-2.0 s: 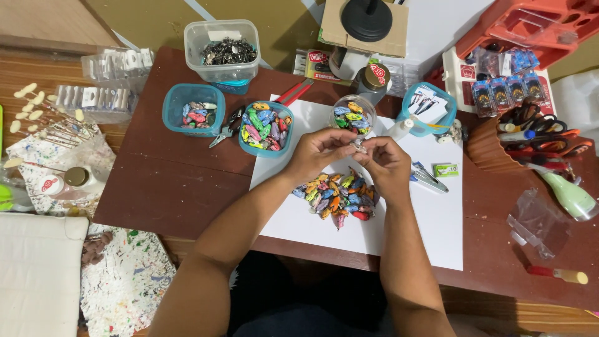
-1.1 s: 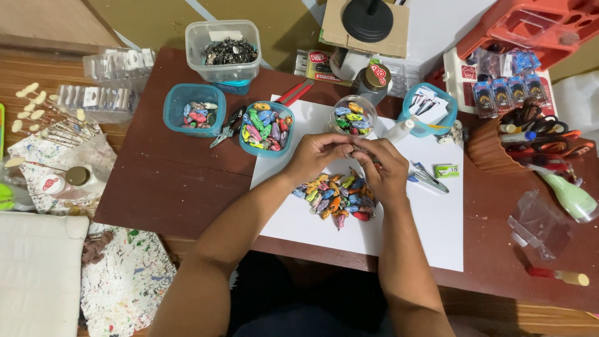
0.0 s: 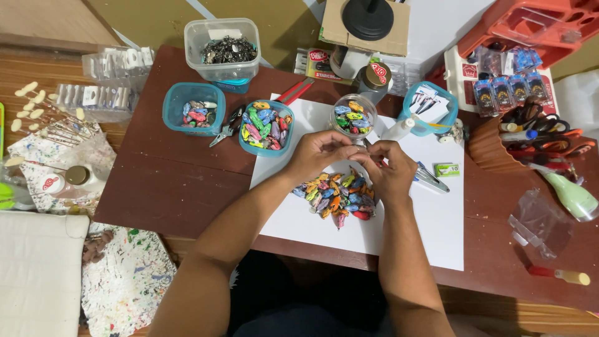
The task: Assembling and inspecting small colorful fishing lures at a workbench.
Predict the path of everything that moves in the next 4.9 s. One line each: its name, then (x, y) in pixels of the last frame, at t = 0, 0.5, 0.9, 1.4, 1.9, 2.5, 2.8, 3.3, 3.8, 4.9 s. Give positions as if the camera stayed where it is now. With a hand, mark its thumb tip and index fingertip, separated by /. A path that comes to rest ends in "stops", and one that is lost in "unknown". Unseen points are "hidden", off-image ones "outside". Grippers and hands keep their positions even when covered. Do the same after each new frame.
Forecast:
pale gray-pink fishing lure: (361, 148) (360, 142) (360, 145) (362, 145) (362, 148) (362, 146) (360, 149) (371, 127) hidden hidden
left hand: (351, 149)/(353, 144) (352, 150)/(355, 137) (351, 151)/(357, 138) (351, 152)/(356, 136) (352, 153)/(356, 141) (352, 153)/(355, 136) (349, 153)/(353, 141) (326, 122)/(323, 108) (326, 120)/(322, 108) (327, 131)/(325, 126)
right hand: (353, 154)/(370, 146) (361, 149)/(367, 137) (360, 150)/(366, 138) (361, 150)/(368, 138) (361, 151)/(367, 141) (362, 152)/(368, 141) (360, 153)/(366, 143) (372, 131)/(380, 121) (369, 116)/(370, 112) (409, 134)/(413, 127)

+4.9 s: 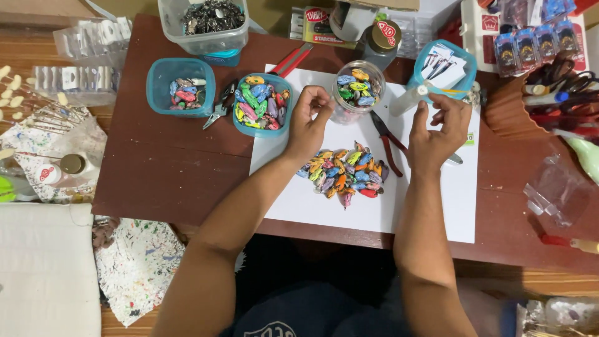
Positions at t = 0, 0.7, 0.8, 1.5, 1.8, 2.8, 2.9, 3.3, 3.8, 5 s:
blue fishing lure: hidden hidden hidden (367, 136) (361, 123) (363, 111) (365, 112) (359, 109) (365, 121) (364, 123)
small white glue bottle: (408, 100) (408, 100) (408, 100) (422, 102) (419, 103) (408, 103) (411, 100) (405, 105) stops
left hand: (332, 103)/(329, 97) (361, 149)/(363, 136) (365, 158)/(368, 144) (369, 144)/(377, 127) (366, 133)/(366, 118) (361, 121)/(363, 104) (361, 121)/(361, 103) (357, 118)/(358, 98) (359, 124)/(364, 112) (360, 126)/(365, 115)
right hand: (426, 101)/(430, 94) (404, 105)/(409, 96) (401, 107)/(405, 97) (419, 94)/(425, 86) (450, 94)/(457, 86) (412, 109)/(422, 91) (416, 113)/(422, 92) (404, 115)/(416, 92) (362, 128)/(371, 121) (357, 129)/(363, 119)

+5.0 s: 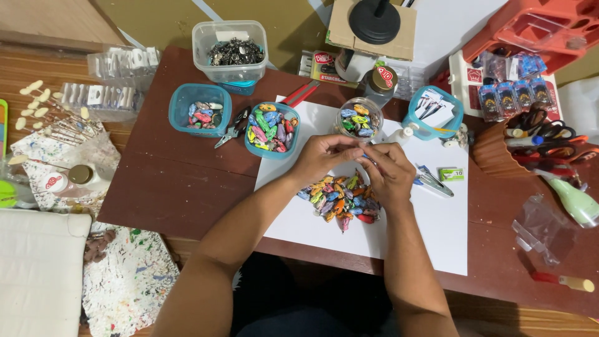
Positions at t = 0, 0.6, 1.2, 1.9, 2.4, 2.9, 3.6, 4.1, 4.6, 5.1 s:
blue fishing lure: (363, 150) (365, 157) (365, 157) (366, 157) (370, 162) (369, 158) (368, 158) (367, 157) (364, 148) (369, 148)
right hand: (357, 155)/(362, 146) (357, 156)/(359, 143) (356, 156)/(360, 143) (357, 158)/(360, 145) (354, 164)/(356, 146) (360, 161)/(372, 154) (358, 158)/(359, 148) (358, 157)/(358, 148) (362, 155)/(359, 148) (372, 154)/(380, 150)

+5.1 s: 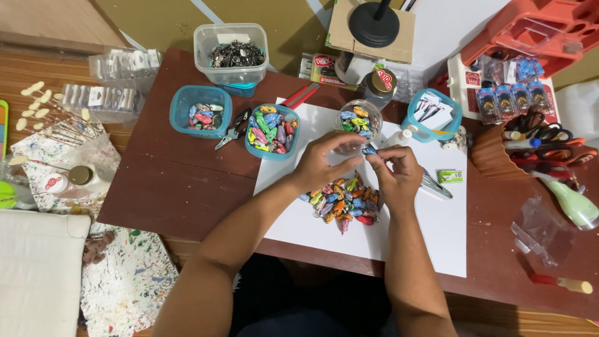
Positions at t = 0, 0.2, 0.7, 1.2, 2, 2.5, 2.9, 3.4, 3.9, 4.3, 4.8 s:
blue fishing lure: (369, 150) (362, 153) (364, 154) (362, 154) (364, 153) (371, 147) (380, 116) hidden hidden hidden hidden
left hand: (360, 161)/(364, 139) (360, 162)/(367, 139) (360, 161)/(368, 143) (359, 157)/(362, 146) (358, 158)/(362, 141) (352, 146)/(353, 128) (335, 125)/(331, 107) (339, 126)/(333, 109) (337, 128)/(334, 112) (340, 135)/(336, 127) (341, 141)/(338, 134)
right hand: (371, 155)/(380, 151) (367, 157)/(372, 152) (369, 159)/(376, 156) (362, 159)/(367, 152) (366, 158)/(372, 147) (372, 153)/(379, 143) (381, 122)/(388, 112) (368, 114)/(366, 108) (386, 135)/(386, 127) (354, 185)/(348, 171) (354, 185)/(351, 174)

